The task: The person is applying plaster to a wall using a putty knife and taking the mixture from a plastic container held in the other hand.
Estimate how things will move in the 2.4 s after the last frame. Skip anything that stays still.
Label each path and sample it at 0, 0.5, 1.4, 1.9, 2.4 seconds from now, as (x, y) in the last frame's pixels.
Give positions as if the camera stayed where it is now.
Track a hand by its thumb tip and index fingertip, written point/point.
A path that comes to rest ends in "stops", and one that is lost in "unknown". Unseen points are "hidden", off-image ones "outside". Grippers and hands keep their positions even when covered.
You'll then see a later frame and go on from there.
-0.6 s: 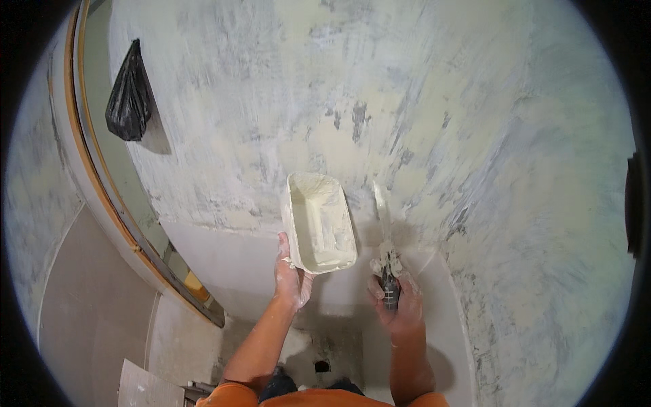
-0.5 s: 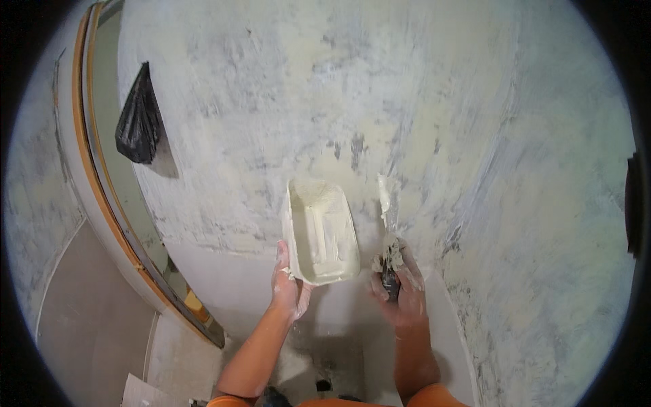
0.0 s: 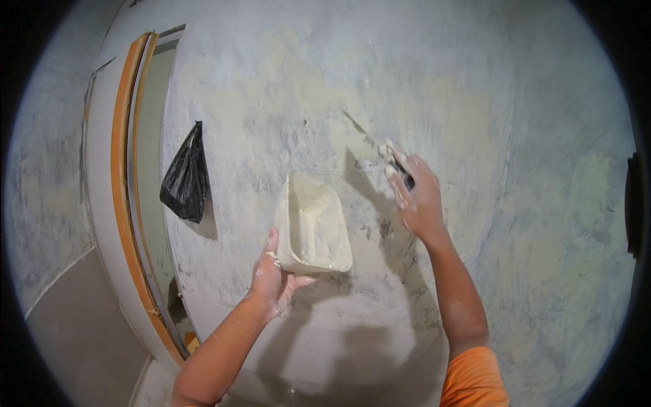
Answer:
white plastic plaster container: (313, 224) (224, 162) (265, 135) (275, 127) (275, 130)
putty knife with black handle: (380, 149) (305, 75) (329, 105) (328, 87) (327, 68)
left hand: (271, 228)/(302, 229) (184, 170)/(217, 174) (233, 136)/(258, 138) (251, 126)/(274, 128) (246, 128)/(271, 132)
right hand: (392, 175)/(394, 152) (308, 102)/(310, 81) (336, 127)/(337, 110) (337, 107)/(339, 91) (333, 79)/(338, 80)

